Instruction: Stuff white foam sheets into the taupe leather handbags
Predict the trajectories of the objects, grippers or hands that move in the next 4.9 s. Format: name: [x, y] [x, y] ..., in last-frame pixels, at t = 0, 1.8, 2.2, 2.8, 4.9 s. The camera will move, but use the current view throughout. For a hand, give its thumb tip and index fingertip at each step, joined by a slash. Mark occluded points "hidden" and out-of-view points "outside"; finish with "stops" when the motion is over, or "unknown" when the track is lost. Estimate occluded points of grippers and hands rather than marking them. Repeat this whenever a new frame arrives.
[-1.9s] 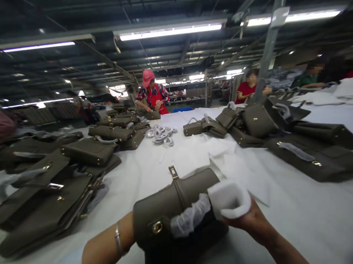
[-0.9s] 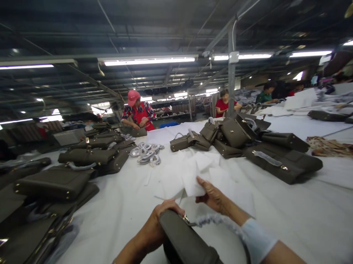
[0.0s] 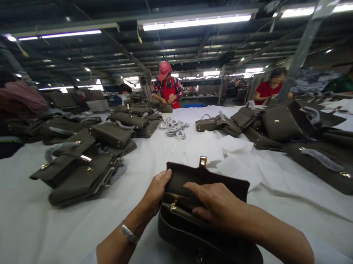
taupe leather handbag: [205, 216] hidden hidden [214, 220] [207, 217]
white foam sheet: hidden [234, 172] [291, 153] [208, 196] hidden
right hand: [199, 208]/[186, 192] [237, 176]/[240, 165] [284, 141]/[274, 130] [209, 179]/[200, 172] [209, 219]/[187, 205]

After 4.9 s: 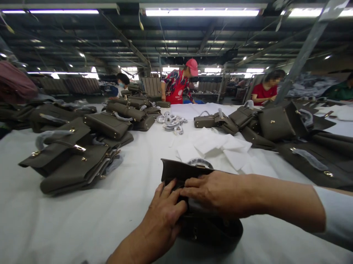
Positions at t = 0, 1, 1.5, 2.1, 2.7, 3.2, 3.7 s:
left hand: [176, 221]/[188, 210] [174, 217]/[180, 211] unknown
right hand: [203, 211]/[182, 197] [185, 209]/[188, 207] unknown

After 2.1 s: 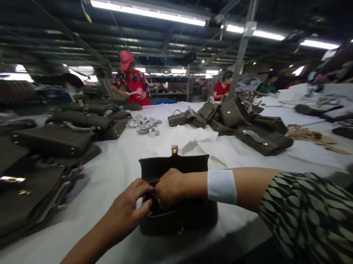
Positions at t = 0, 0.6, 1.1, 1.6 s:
taupe leather handbag: [178, 199] [178, 204] [181, 202] [184, 203]
left hand: [148, 203]/[152, 197] [152, 202]/[156, 193] [175, 197]/[184, 194] [190, 190]/[189, 195]
right hand: [161, 205]/[163, 201] [160, 205]/[164, 204] [207, 197]/[193, 188] [218, 200]/[212, 208]

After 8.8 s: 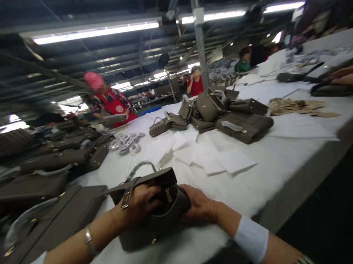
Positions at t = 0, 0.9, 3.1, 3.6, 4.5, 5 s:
taupe leather handbag: [150, 213] [139, 219] hidden hidden hidden hidden
taupe leather handbag: [61, 224] [61, 224] [61, 224] [60, 232] [109, 232] [114, 236]
left hand: [158, 199]/[160, 194] [159, 191]/[163, 191] [131, 201]/[132, 206] [28, 232]/outside outside [99, 260]/[105, 232]
right hand: [182, 223]/[174, 189] [171, 194]/[169, 192] [179, 153]/[179, 145] unknown

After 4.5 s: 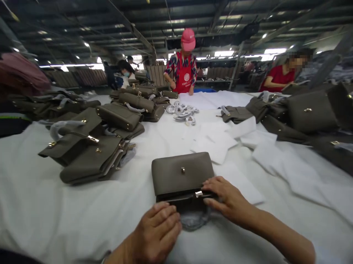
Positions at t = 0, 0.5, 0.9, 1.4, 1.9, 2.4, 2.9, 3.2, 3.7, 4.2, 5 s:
taupe leather handbag: [183, 178] [184, 183] [186, 182] [193, 209] [187, 245] [193, 213] [199, 214] [196, 205] [174, 207] [194, 197] [192, 205]
white foam sheet: [238, 183] [238, 183] [238, 183] [238, 183] [238, 183] [238, 183] [238, 183] [238, 183] [238, 183] [238, 183] [237, 176]
left hand: [177, 225]/[184, 223] [178, 194]/[184, 177] [178, 171]/[177, 173] [187, 173]/[177, 179] [181, 192]/[169, 196] [196, 199]/[195, 192] [208, 201]/[207, 200] [189, 191]/[192, 194] [135, 185]/[138, 185] [170, 197]/[175, 172] [180, 190]/[183, 182]
right hand: [207, 195]/[202, 187] [208, 221]/[197, 212] [209, 223]/[199, 218] [230, 219]/[211, 209] [238, 234]/[216, 229] [212, 193]/[222, 194] [218, 197]/[224, 203] [219, 200]/[224, 204] [208, 195]/[214, 200] [203, 170]/[207, 170] [246, 185]/[246, 184]

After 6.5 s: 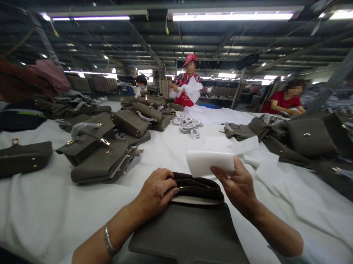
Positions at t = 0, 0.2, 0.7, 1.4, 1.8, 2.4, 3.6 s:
taupe leather handbag: [188, 216] [186, 215] [180, 207] [183, 174] [182, 174] [182, 183] [182, 198]
white foam sheet: [210, 163] [209, 166] [190, 180] [192, 180] [191, 184] [190, 190] [179, 173]
left hand: [176, 190]/[176, 189] [176, 193]/[176, 191] [175, 190]/[171, 190] [172, 186]/[174, 183] [175, 185]/[179, 183] [178, 203]/[179, 200] [168, 178]/[170, 169]
right hand: [213, 166]/[219, 163] [212, 172]/[218, 166] [204, 185]/[202, 181] [199, 186]/[196, 181] [195, 181]/[193, 180] [184, 180]/[188, 175] [177, 187]/[179, 187]

